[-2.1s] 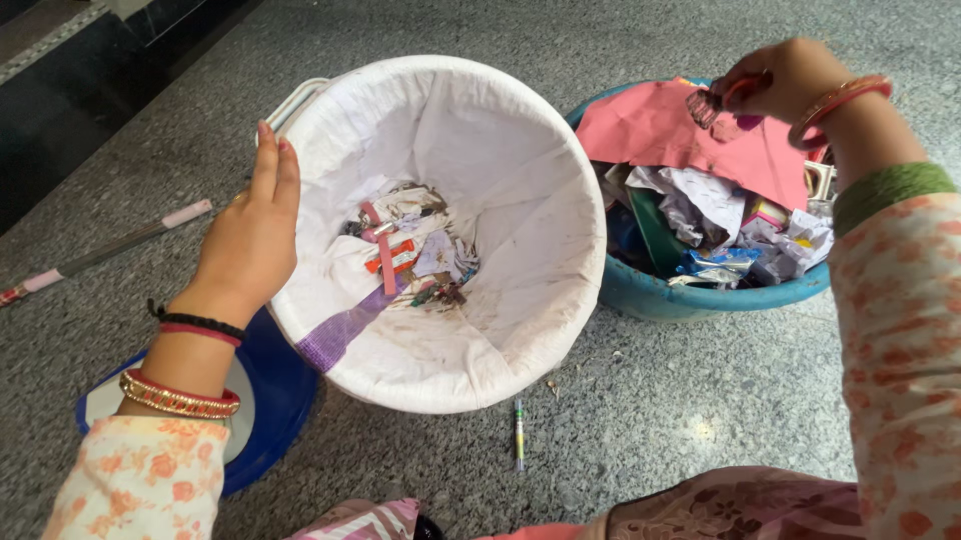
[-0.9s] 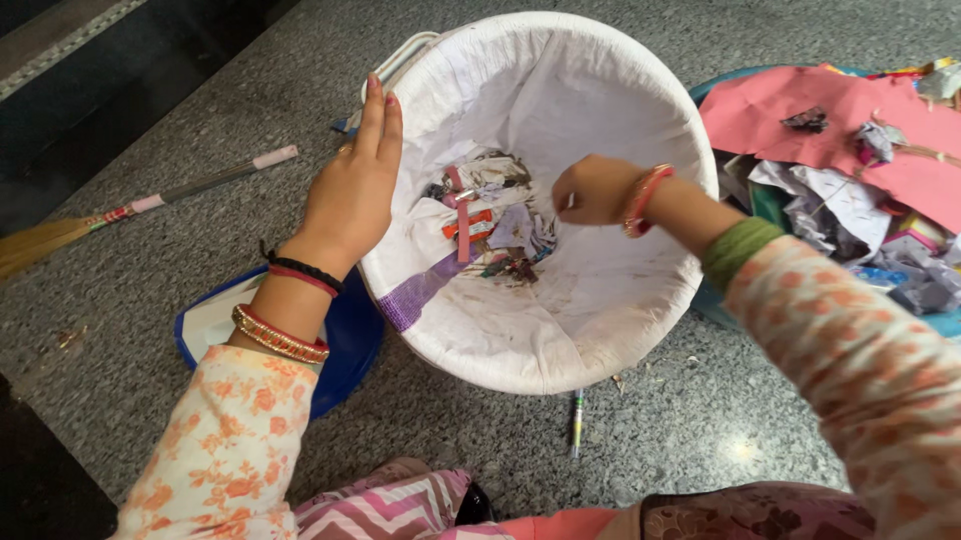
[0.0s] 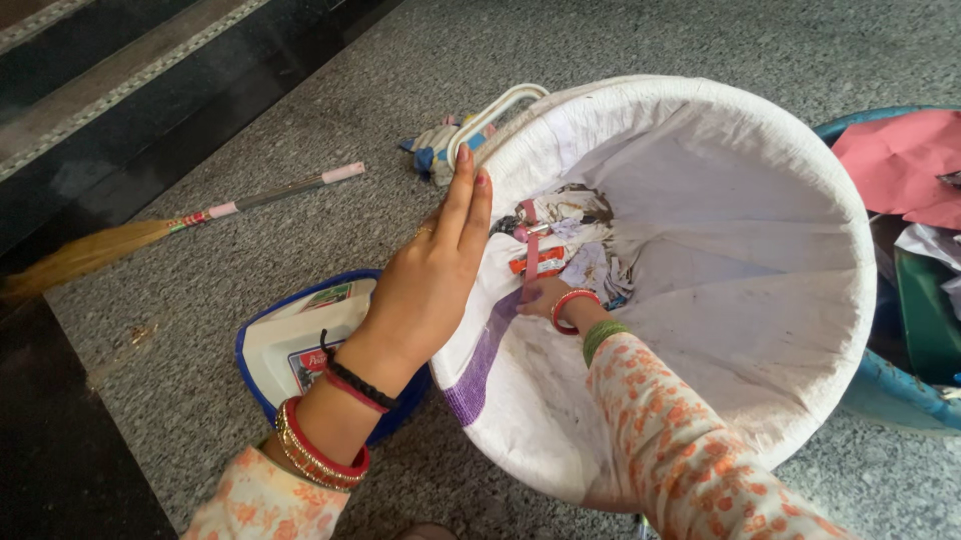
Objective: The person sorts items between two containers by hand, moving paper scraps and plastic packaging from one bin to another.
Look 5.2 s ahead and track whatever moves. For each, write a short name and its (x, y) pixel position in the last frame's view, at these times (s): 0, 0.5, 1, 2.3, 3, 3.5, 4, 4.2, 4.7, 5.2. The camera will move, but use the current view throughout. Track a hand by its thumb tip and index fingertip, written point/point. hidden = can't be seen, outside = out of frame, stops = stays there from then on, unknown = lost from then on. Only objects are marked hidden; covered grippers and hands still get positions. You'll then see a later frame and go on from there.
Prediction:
white cloth-lined bucket: (653, 291) (655, 297) (652, 297) (621, 296) (623, 288) (626, 301) (654, 309) stops
pink paper strip: (532, 247) (528, 256) (531, 248) outside outside outside stops
crumpled whitish wrapper: (575, 207) (575, 207) (575, 207) (575, 207) (575, 207) (575, 207) (575, 207) (575, 207) (562, 228) (597, 271)
left hand: (457, 242)/(476, 178) (460, 246)/(477, 183) (470, 240)/(488, 176) (446, 226)/(478, 151) (445, 228)/(469, 155) (448, 231)/(470, 161) (469, 234)/(496, 163) (469, 238)/(493, 170) (474, 240)/(495, 171) (461, 234)/(489, 167)
right hand: (519, 312)/(526, 302) (517, 300)/(519, 283) (508, 291)/(521, 287) outside outside (642, 339)/(606, 276) (557, 315)/(529, 263) (546, 297)/(525, 264) (544, 285)/(541, 270) (602, 284)/(618, 284)

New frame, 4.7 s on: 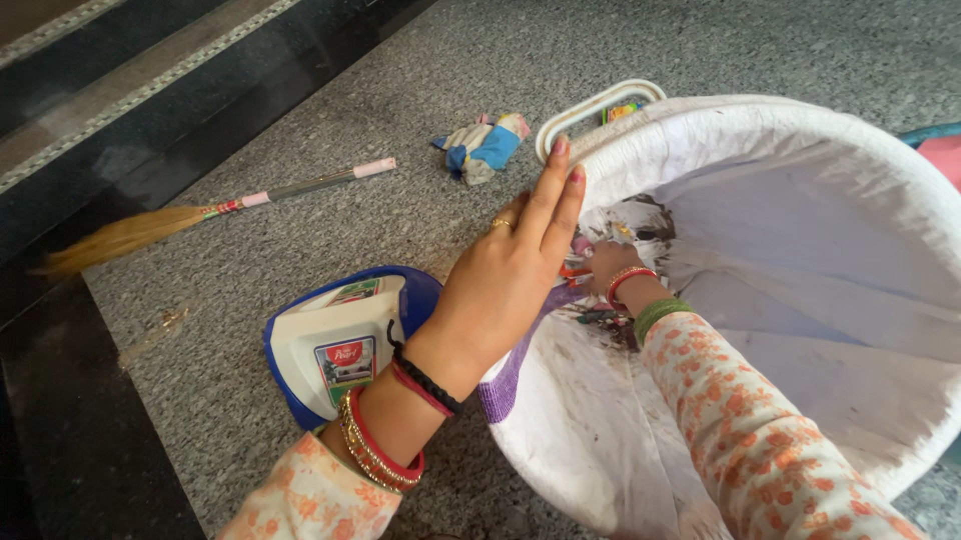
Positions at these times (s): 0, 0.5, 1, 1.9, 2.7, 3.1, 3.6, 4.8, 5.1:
white cloth-lined bucket: (728, 320) (722, 321) (693, 323) (686, 318) (721, 328) (720, 329) (703, 328) (677, 297) (680, 300)
crumpled whitish wrapper: (608, 233) (647, 279) outside outside stops
orange snack wrapper: (575, 274) (575, 274) (575, 274) (575, 274) (584, 325) (591, 331) (645, 291) outside outside
left hand: (537, 240)/(570, 169) (522, 233)/(559, 165) (512, 231)/(557, 155) (506, 236)/(541, 169) (523, 245)/(557, 179) (521, 242)/(556, 176) (518, 232)/(554, 162) (495, 229)/(535, 148) (498, 232)/(540, 149)
right hand: (583, 290)/(580, 274) (649, 292)/(666, 294) outside (803, 346)/(797, 320) (605, 328)/(596, 310) (622, 361)/(605, 323) (695, 352)/(674, 299) outside outside

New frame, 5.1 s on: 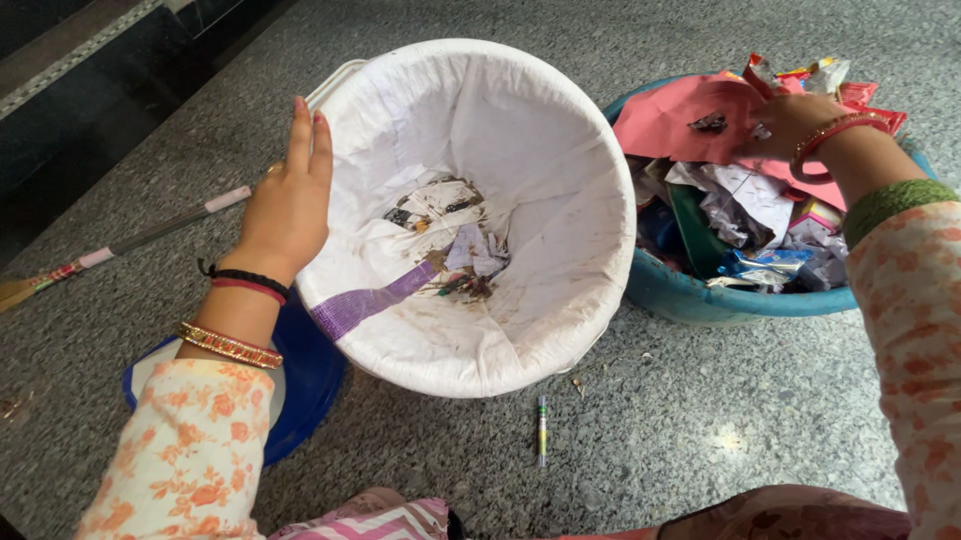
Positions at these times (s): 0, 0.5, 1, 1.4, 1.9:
left hand: (304, 191)/(317, 116) (313, 186)/(321, 122) (325, 196)/(329, 138) (326, 197)/(331, 138) (328, 188)/(333, 128)
right hand: (741, 155)/(758, 129) (536, 235)/(538, 226) (481, 284)/(478, 260) (475, 296)/(490, 277) (497, 249)/(497, 235)

